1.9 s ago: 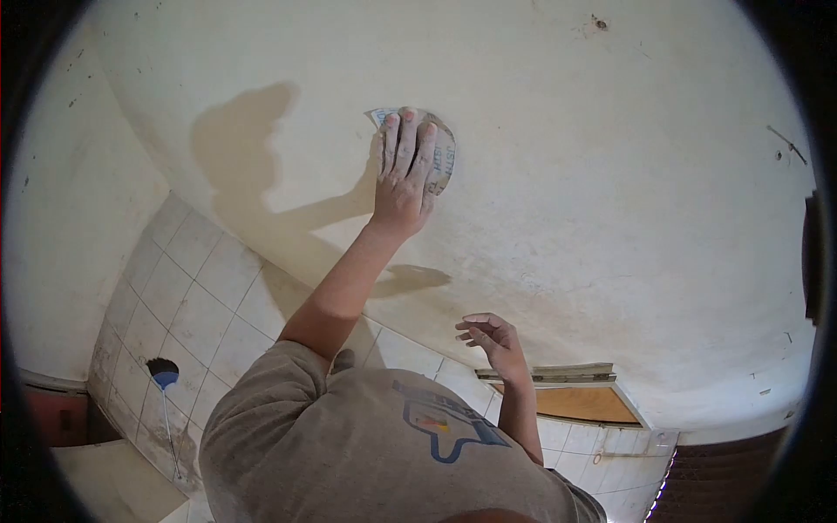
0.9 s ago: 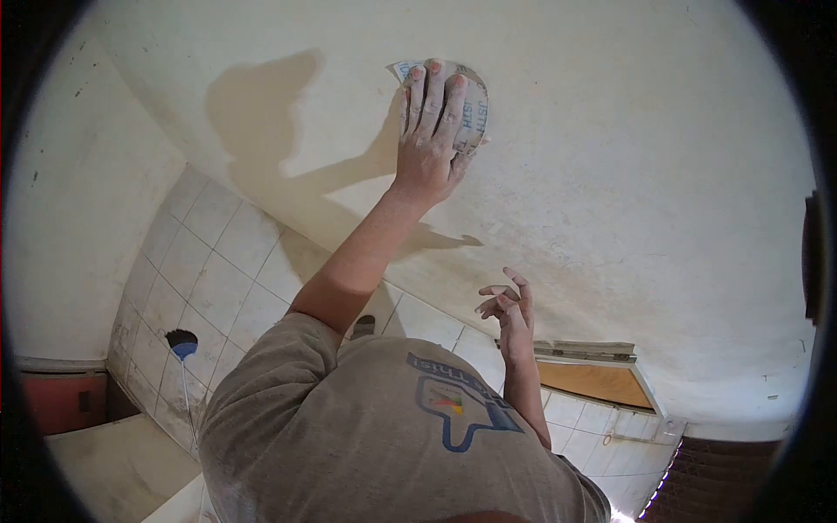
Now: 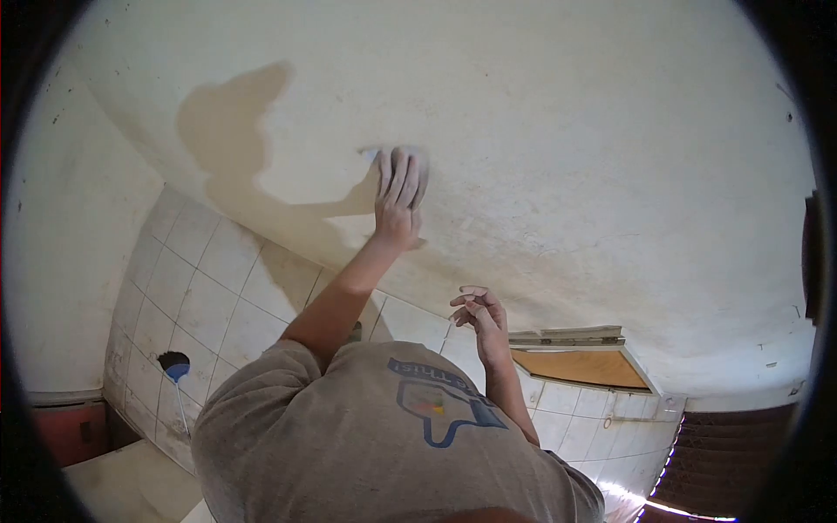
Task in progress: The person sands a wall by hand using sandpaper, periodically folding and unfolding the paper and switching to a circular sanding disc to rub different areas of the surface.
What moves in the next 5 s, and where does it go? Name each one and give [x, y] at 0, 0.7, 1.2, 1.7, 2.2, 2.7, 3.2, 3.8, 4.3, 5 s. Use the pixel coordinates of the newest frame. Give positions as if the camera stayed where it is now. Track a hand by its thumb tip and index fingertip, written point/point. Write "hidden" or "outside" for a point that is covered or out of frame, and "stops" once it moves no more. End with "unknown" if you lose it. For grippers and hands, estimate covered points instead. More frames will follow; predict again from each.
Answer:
folded piece of sandpaper: [400, 170] [406, 201] [416, 95] [397, 78] [388, 189] [413, 124] [364, 174] [389, 76] [421, 106] [427, 246]
left hand: [417, 188]/[421, 157] [418, 215]/[410, 186] [448, 126]/[416, 80] [428, 114]/[409, 67] [403, 206]/[402, 176] [434, 154]/[437, 119] [376, 198]/[374, 169] [413, 108]/[405, 70] [444, 138]/[423, 99] [438, 261]/[442, 247]
right hand: [470, 304]/[463, 291] [471, 313]/[464, 306] [476, 309]/[467, 306] [497, 309]/[489, 308] [482, 310]/[475, 310] [473, 304]/[465, 301] [471, 309]/[462, 307] [483, 304]/[476, 300] [509, 311]/[502, 309] [464, 304]/[469, 286]

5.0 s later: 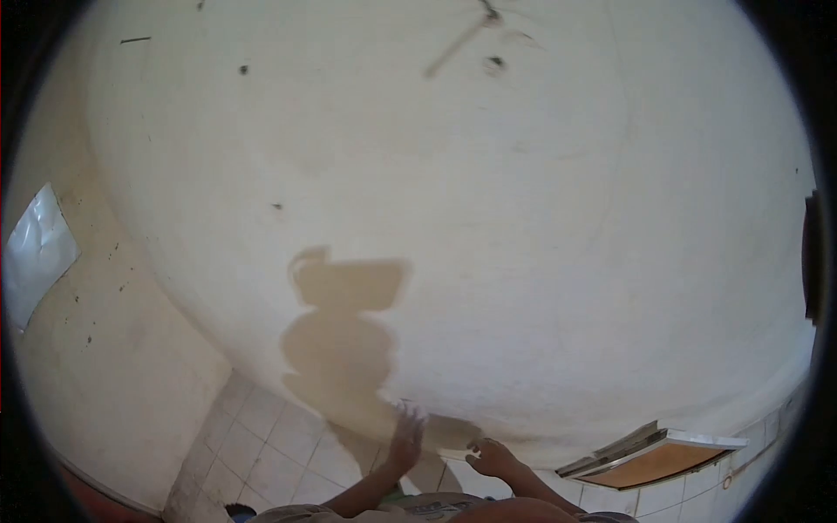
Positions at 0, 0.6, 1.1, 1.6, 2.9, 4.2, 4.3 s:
folded piece of sandpaper: [408, 414] [329, 416] [376, 376] [417, 381] [416, 386] [411, 338] [419, 356]
left hand: [420, 425]/[423, 413] [329, 408]/[341, 407] [319, 410]/[329, 407] [321, 408]/[331, 420] [347, 413]/[358, 420] [369, 424]/[374, 434] [367, 425]/[372, 435]
right hand: [462, 456]/[470, 440] [318, 409]/[330, 395] [376, 378]/[366, 353] [415, 391]/[410, 368] [413, 400]/[407, 374] [396, 361]/[384, 334] [406, 375]/[395, 350]

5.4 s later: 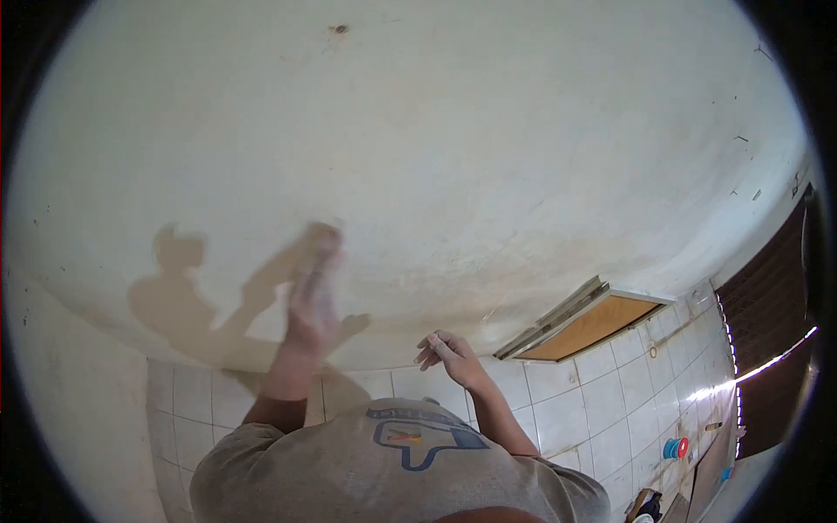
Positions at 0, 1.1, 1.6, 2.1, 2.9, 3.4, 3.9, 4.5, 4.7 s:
folded piece of sandpaper: [324, 248] [408, 311] [405, 264] [477, 278] [478, 278] [488, 283] [414, 256] [375, 270] [493, 273]
left hand: [327, 274]/[327, 238] [388, 306]/[397, 301] [231, 289]/[240, 286] [238, 301]/[254, 285] [240, 289]/[252, 287] [242, 286]/[253, 286] [239, 290]/[253, 285] [228, 283]/[252, 278] [229, 283]/[251, 278]
right hand: [433, 334]/[422, 349] [425, 317]/[415, 315] [384, 272]/[413, 252] [463, 278]/[476, 268] [460, 278]/[484, 270] [470, 279]/[493, 271] [396, 272]/[416, 247] [370, 284]/[384, 257] [464, 271]/[490, 260]

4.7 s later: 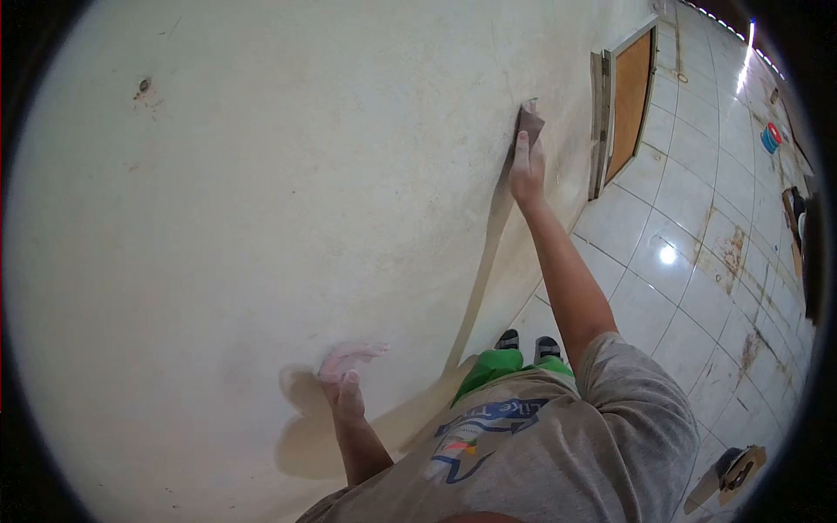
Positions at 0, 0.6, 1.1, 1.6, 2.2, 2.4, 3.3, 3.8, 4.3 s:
folded piece of sandpaper: [530, 124] [507, 138] [464, 218] [477, 197] [500, 132] [432, 256] [454, 214] [440, 252] [496, 153]
left hand: [349, 375]/[362, 350] [357, 366]/[368, 348] [363, 364]/[372, 350] [365, 360]/[374, 350] stops
right hand: [509, 149]/[515, 118] [500, 158]/[510, 127] [462, 234]/[469, 196] [469, 219]/[481, 178] [482, 162]/[499, 121] [434, 277]/[429, 237] [453, 239]/[453, 201] [441, 272]/[438, 234] [484, 182]/[489, 142]

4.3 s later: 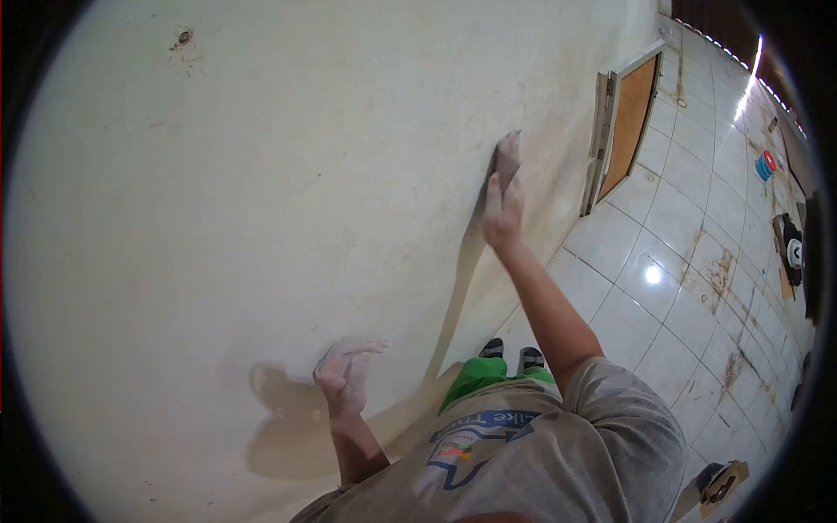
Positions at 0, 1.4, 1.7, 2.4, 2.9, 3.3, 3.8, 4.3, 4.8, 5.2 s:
folded piece of sandpaper: [506, 161] [464, 195] [499, 188] [496, 191] [420, 266] [520, 166] [503, 187] [462, 268] [521, 172] [485, 219]
left hand: [367, 354]/[372, 348] [353, 370]/[361, 365] [345, 366]/[361, 362] [292, 396]/[355, 367] [357, 355]/[367, 361] [366, 354]/[370, 363] [363, 353]/[371, 361] [364, 353]/[372, 357] [365, 346]/[373, 349] [377, 342]/[382, 349]
right hand: [492, 188]/[501, 149] [461, 226]/[462, 187] [488, 200]/[497, 168] [483, 209]/[499, 175] [421, 295]/[412, 258] [503, 183]/[518, 155] [495, 202]/[511, 170] [464, 276]/[474, 241] [510, 186]/[525, 162] [483, 234]/[495, 202]

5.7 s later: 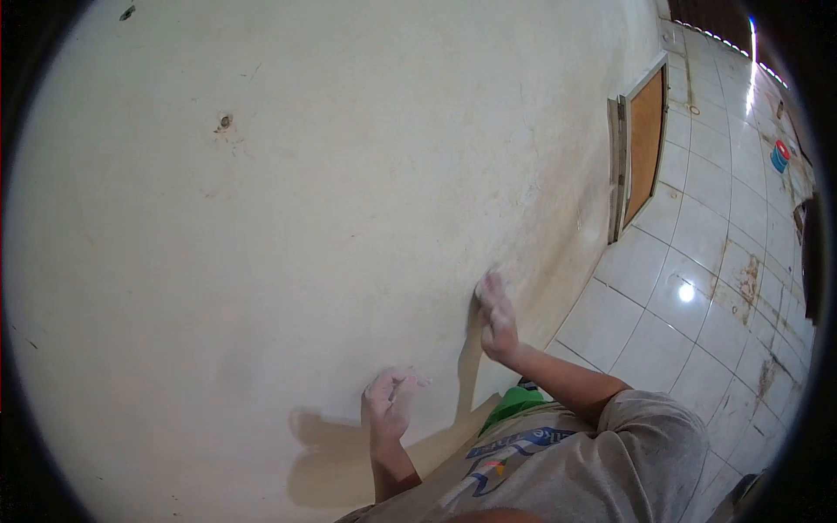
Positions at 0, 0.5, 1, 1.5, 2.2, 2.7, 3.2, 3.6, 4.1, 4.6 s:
folded piece of sandpaper: [488, 290] [557, 191] [549, 192] [490, 296] [489, 291] [559, 146] [509, 256] [548, 198] [576, 256] [478, 303]
left hand: [410, 377]/[415, 383] [411, 379]/[416, 384] [411, 377]/[417, 384] [413, 377]/[416, 382] [417, 378]/[417, 381] [424, 393]/[416, 383] [426, 393]/[423, 383] [425, 389]/[423, 384] stops
right hand: [491, 302]/[490, 273] [545, 201]/[547, 195] [538, 207]/[544, 184] [490, 311]/[489, 279] [488, 306]/[489, 273] [547, 164]/[550, 152] [501, 278]/[515, 247] [543, 211]/[550, 188] [580, 249]/[576, 250] [483, 325]/[481, 297]

